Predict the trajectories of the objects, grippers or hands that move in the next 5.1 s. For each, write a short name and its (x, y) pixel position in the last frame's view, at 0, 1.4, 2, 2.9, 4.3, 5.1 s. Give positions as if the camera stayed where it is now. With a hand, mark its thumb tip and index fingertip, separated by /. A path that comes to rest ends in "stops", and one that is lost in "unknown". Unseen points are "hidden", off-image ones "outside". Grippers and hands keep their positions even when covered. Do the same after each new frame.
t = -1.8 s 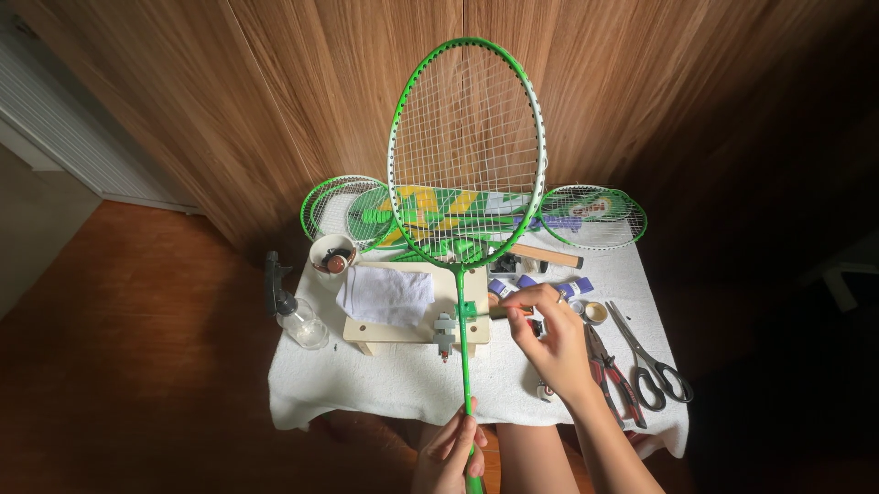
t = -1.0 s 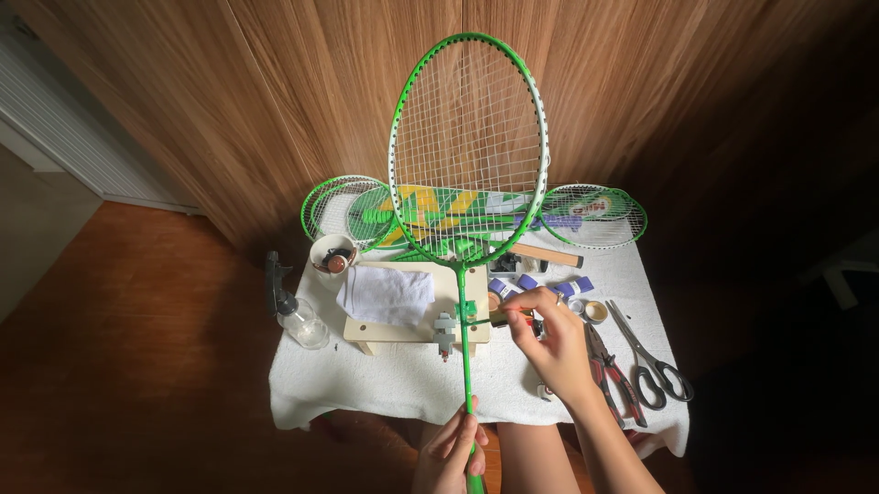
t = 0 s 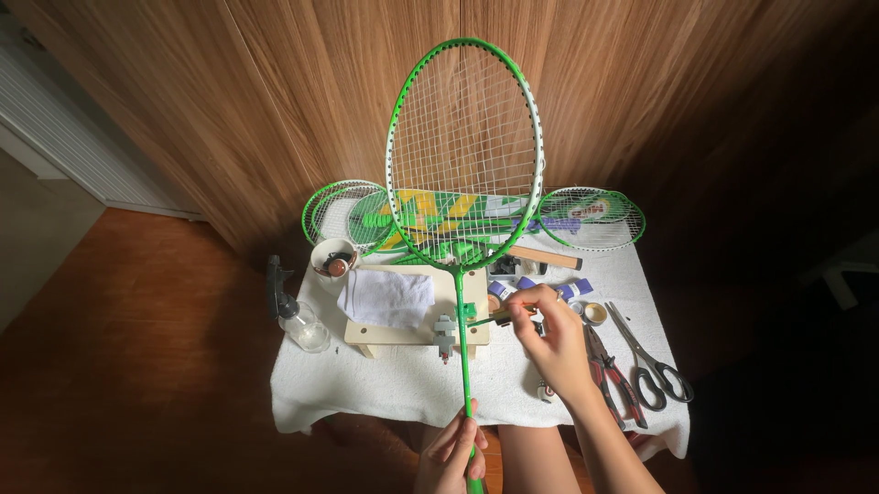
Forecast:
gold nail polish cap with brush: (501, 317) (507, 293) (503, 294) (517, 294) (502, 326) (501, 316)
right hand: (513, 311)/(512, 305) (517, 293)/(518, 284) (511, 299)/(516, 287) (528, 296)/(529, 289) (508, 341)/(508, 324) (507, 329)/(507, 312)

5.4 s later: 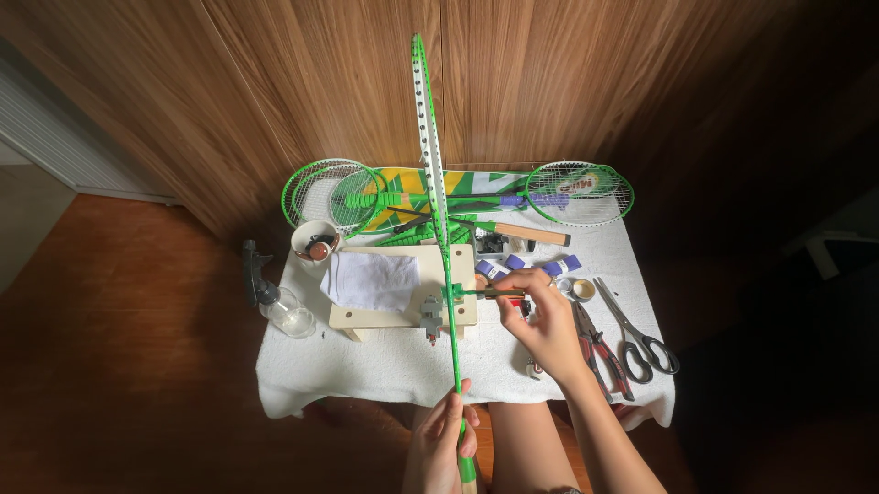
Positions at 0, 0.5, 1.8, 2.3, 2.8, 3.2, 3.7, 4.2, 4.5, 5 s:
green and white badminton racket: (446, 255) (443, 254) (442, 253) (435, 252) (427, 255) stops
gold nail polish cap with brush: (493, 292) (486, 291) (479, 290) (489, 270) (458, 269) (455, 271) (455, 275) (487, 271) (464, 308) (462, 312)
left hand: (455, 401)/(471, 385) (453, 400)/(469, 383) (456, 400)/(468, 383) (449, 399)/(462, 381) stops
right hand: (501, 304)/(502, 287) (494, 306)/(493, 286) (485, 303)/(486, 284) (496, 271)/(492, 261) (464, 274)/(451, 251) (461, 276)/(449, 254) (460, 281)/(449, 262) (496, 276)/(510, 270) (461, 320)/(487, 311) (456, 325)/(488, 319)

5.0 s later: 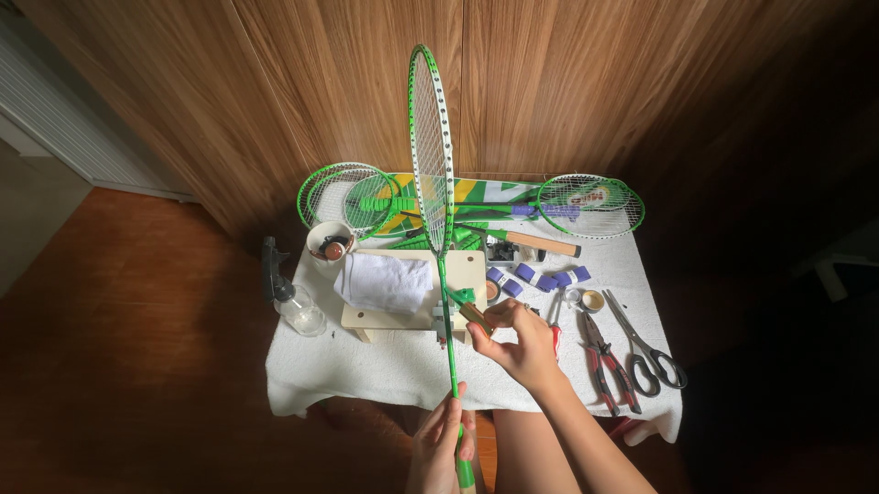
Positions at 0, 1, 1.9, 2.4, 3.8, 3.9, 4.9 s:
green and white badminton racket: (441, 259) (442, 258) (443, 259) (443, 256) (432, 261) (432, 261) (461, 255)
gold nail polish cap with brush: (475, 317) (486, 299) (492, 307) (487, 313) (479, 274) (476, 274) (466, 276)
left hand: (454, 405)/(466, 388) (455, 404)/(467, 388) (456, 404)/(469, 390) (455, 404)/(468, 388) (451, 404)/(461, 387) (452, 404)/(462, 387) (475, 404)/(471, 366)
right hand: (469, 330)/(502, 325) (502, 287)/(514, 306) (506, 298)/(521, 313) (500, 308)/(517, 320) (485, 281)/(474, 258) (482, 280)/(471, 257) (519, 290)/(527, 266)

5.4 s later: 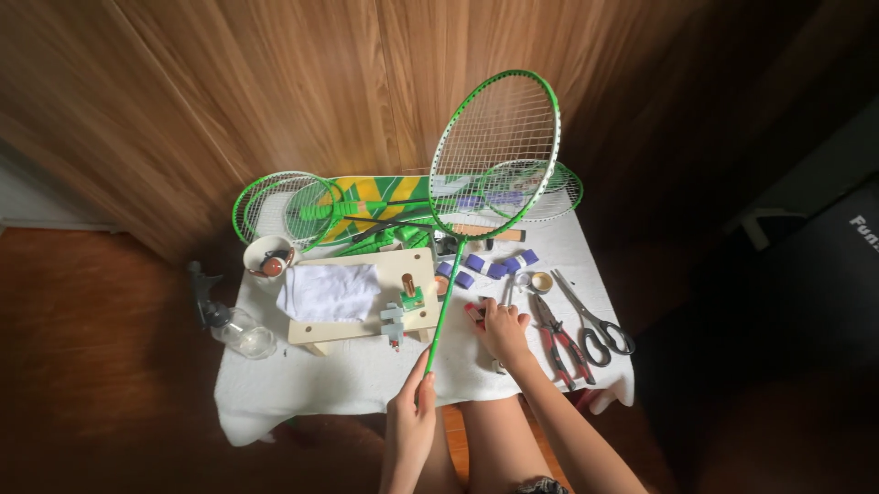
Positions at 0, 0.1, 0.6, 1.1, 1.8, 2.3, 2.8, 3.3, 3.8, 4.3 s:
green and white badminton racket: (461, 242) (457, 240) (461, 239) (496, 242) (494, 249) stops
red lighter: (475, 312) (477, 306) (503, 297) (516, 281) (505, 285) (493, 285) (493, 285) (494, 281) stops
left hand: (431, 378)/(427, 348) (427, 377)/(421, 346) (427, 372)/(422, 342) (453, 357)/(453, 327) (451, 358)/(451, 328) stops
right hand: (475, 323)/(487, 307) (479, 319)/(482, 300) (527, 283)/(510, 283) (520, 286)/(514, 272) (501, 287)/(499, 291) (491, 288)/(489, 287) (490, 290)/(491, 283) (489, 282)/(499, 292) (489, 284)/(496, 277) (491, 282)/(498, 279)

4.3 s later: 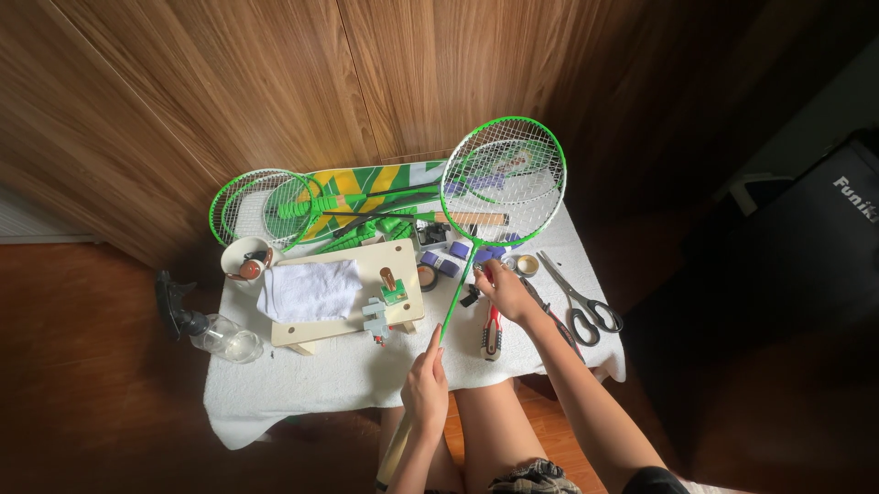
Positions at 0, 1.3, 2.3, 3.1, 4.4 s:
right hand: (477, 276)/(484, 272) (488, 281)/(494, 289) (485, 271)/(492, 283) (479, 276)/(488, 267) (474, 281)/(482, 268)

